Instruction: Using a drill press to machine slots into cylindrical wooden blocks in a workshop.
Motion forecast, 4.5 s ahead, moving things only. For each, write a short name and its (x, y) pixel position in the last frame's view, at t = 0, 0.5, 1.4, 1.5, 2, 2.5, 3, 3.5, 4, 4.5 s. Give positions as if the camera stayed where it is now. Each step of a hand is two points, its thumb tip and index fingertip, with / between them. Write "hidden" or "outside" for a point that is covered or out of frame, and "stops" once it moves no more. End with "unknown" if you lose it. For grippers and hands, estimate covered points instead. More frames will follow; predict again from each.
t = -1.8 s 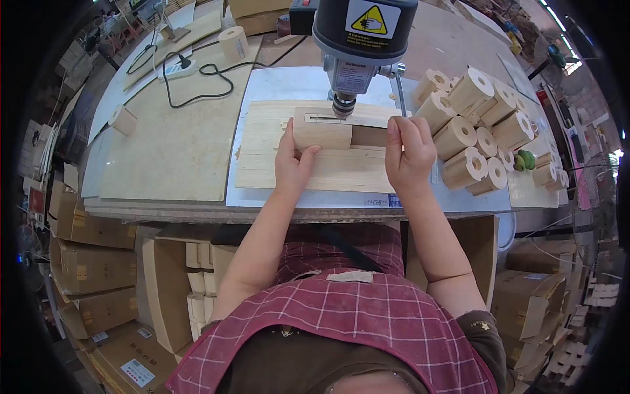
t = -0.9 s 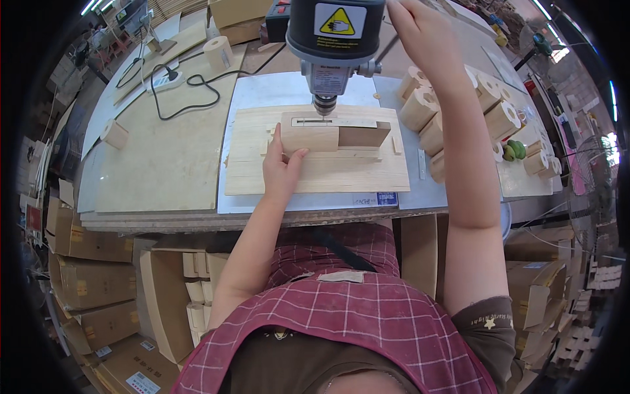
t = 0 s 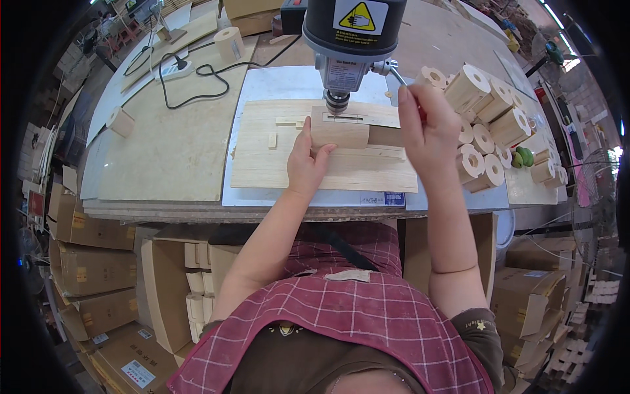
grooved wooden cylinder block: (340, 133) (341, 133) (343, 133) (341, 132) (328, 144) (214, 196) (260, 192) (339, 149) (338, 128) (326, 128)
wooden jig with slotted metal guide: (382, 135) (374, 134) (388, 136) (385, 135) (377, 149) (327, 192) (334, 186) (383, 157) (380, 132) (369, 131)
drill press feed lever with red knob: (401, 80) (392, 97) (409, 38) (403, 38) (400, 19) stops
left hand: (333, 146)/(307, 118) (334, 147)/(308, 119) (335, 145)/(310, 117) (334, 146)/(308, 118) (312, 161)/(291, 121) (189, 182)/(184, 171) (221, 169)/(232, 165) (328, 161)/(310, 122) (329, 140)/(307, 116) (319, 143)/(295, 116)
right hand: (400, 93)/(403, 98) (378, 125)/(382, 120) outside (408, 12)/(410, 7) (392, 150)/(396, 136) (358, 188)/(357, 173) (359, 184)/(359, 171) (394, 159)/(396, 150) (389, 131)/(393, 119) (378, 129)/(383, 115)

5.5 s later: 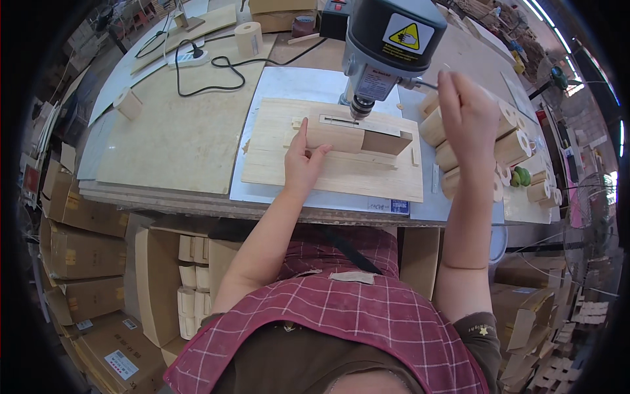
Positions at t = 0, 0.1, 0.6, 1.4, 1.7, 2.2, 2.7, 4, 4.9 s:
grooved wooden cylinder block: (335, 135) (337, 135) (335, 135) (334, 135) (352, 137) (354, 138) (354, 138) (355, 138) (278, 189)
wooden jig with slotted metal guide: (379, 142) (380, 142) (377, 141) (379, 141) (395, 145) (396, 145) (383, 142) (398, 145) (376, 208)
drill press feed lever with red knob: (428, 85) (427, 91) (419, 109) (439, 64) (434, 61) (432, 94) (416, 109) (444, 50) (444, 50)
left hand: (330, 147)/(307, 120) (330, 147)/(307, 119) (329, 146)/(305, 119) (328, 145)/(307, 117) (347, 149)/(323, 121) (348, 149)/(324, 122) (348, 149)/(324, 121) (347, 150)/(325, 122) (258, 190)/(236, 150)
right hand: (444, 72)/(446, 86) (433, 104)/(434, 113) (401, 132)/(404, 130) (451, 17)/(443, 29) (444, 14)/(433, 27) (421, 107)/(427, 116) (393, 135)/(398, 129) (412, 119)/(416, 108) (416, 207)/(417, 197)

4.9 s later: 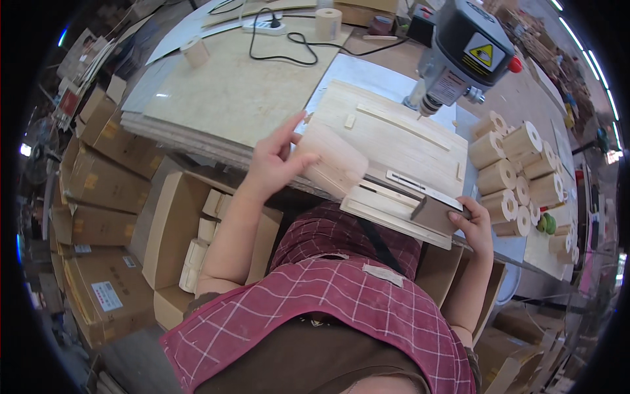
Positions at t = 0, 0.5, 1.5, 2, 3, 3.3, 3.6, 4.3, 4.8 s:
grooved wooden cylinder block: (331, 162) (296, 142) (186, 225) (236, 237) hidden hidden hidden hidden hidden
wooden jig with slotted metal guide: (413, 207) (405, 191) (434, 174) (439, 173) (412, 178) (413, 176) stops
left hand: (312, 157)/(301, 115) (268, 125)/(285, 122) (177, 228)/(173, 231) (229, 240)/(221, 243) (210, 223)/(204, 219) (227, 173)/(221, 164) (263, 159)/(259, 147) (280, 154)/(280, 141) (319, 157)/(321, 137)
right hand: (449, 217)/(452, 207) (442, 205)/(446, 193) (467, 186)/(468, 174) (474, 184)/(475, 173) (436, 190)/(442, 179) (433, 192)/(439, 177) (478, 191)/(488, 181) (487, 206)/(500, 201) (489, 213)/(508, 213)

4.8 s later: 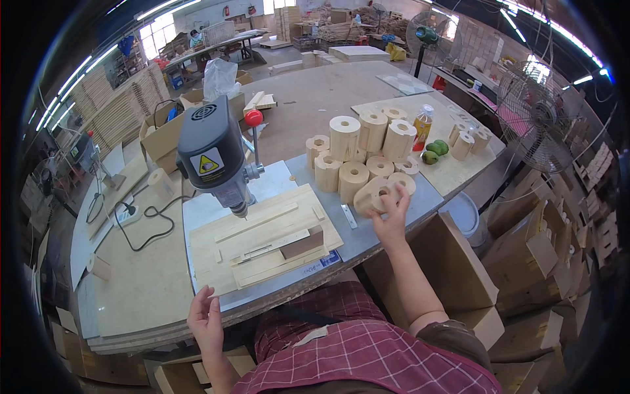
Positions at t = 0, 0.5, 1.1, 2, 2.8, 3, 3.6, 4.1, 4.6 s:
grooved wooden cylinder block: (373, 197) (285, 250) (246, 277) (241, 281) (249, 286) (268, 296) (246, 288) (223, 282) (240, 270)
wooden jig with slotted metal guide: (290, 248) (290, 248) (290, 248) (290, 248) (290, 248) (290, 248) (290, 248) (290, 247) (302, 241)
left hand: (215, 301)/(205, 287) (290, 301)/(256, 260) (234, 287)/(213, 260) (220, 296)/(182, 268) (254, 323)/(210, 278) (261, 322)/(215, 285) (219, 302)/(200, 284) (200, 289)/(188, 282) (219, 277)/(205, 269)
right hand: (369, 212)/(381, 198) (319, 237)/(310, 235) (273, 268)/(268, 267) (266, 310)/(279, 295) (280, 287)/(293, 285) (283, 290)/(297, 288) (300, 271)/(299, 264) (306, 249)/(298, 226) (320, 235)/(319, 219)

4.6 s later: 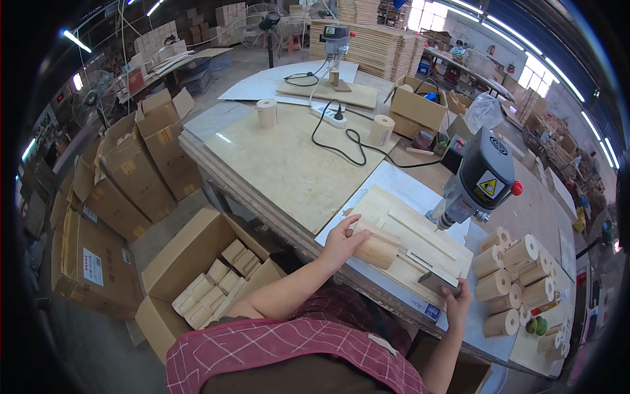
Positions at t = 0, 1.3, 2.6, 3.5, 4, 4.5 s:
grooved wooden cylinder block: (374, 244) (406, 262) (415, 235) (416, 237) (416, 235) (412, 235)
wooden jig with slotted metal guide: (427, 279) (430, 281) (443, 255) (445, 258) (444, 256) (440, 255)
left hand: (368, 234)/(360, 216) (399, 261)/(398, 229) (408, 247)/(400, 213) (408, 248)/(398, 216) (408, 250)/(400, 218) (405, 245)/(396, 211)
right hand: (442, 289)/(454, 280) (437, 287)/(448, 277) (443, 260)/(457, 251) (437, 280)/(445, 287) (448, 277)/(456, 283) (519, 173)/(511, 184)

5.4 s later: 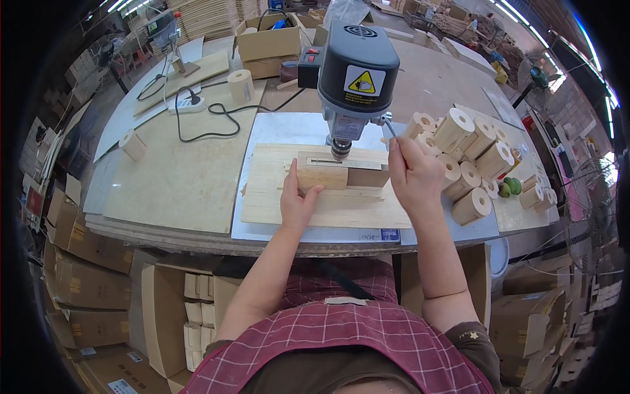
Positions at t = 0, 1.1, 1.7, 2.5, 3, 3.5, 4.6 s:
grooved wooden cylinder block: (322, 175) (318, 174) (340, 174) (340, 177) (341, 175) (342, 176) (283, 219)
wooden jig with slotted metal guide: (363, 177) (360, 177) (381, 177) (369, 177) (367, 173) (381, 180) (376, 223)
drill press feed lever with red knob: (391, 129) (391, 123) (395, 97) (387, 140) (383, 139) (394, 99) (382, 93)
left hand: (321, 188)/(293, 161) (317, 188)/(290, 160) (334, 187)/(311, 161) (335, 189)/(311, 162) (336, 187)/(313, 160) (336, 190)/(313, 163) (272, 232)/(251, 197)
right hand: (394, 144)/(396, 149) (390, 134)/(396, 141) (402, 61)/(400, 69) (379, 165)/(381, 164) (372, 167)/(375, 163) (398, 60)/(405, 65) (401, 218)/(401, 208)

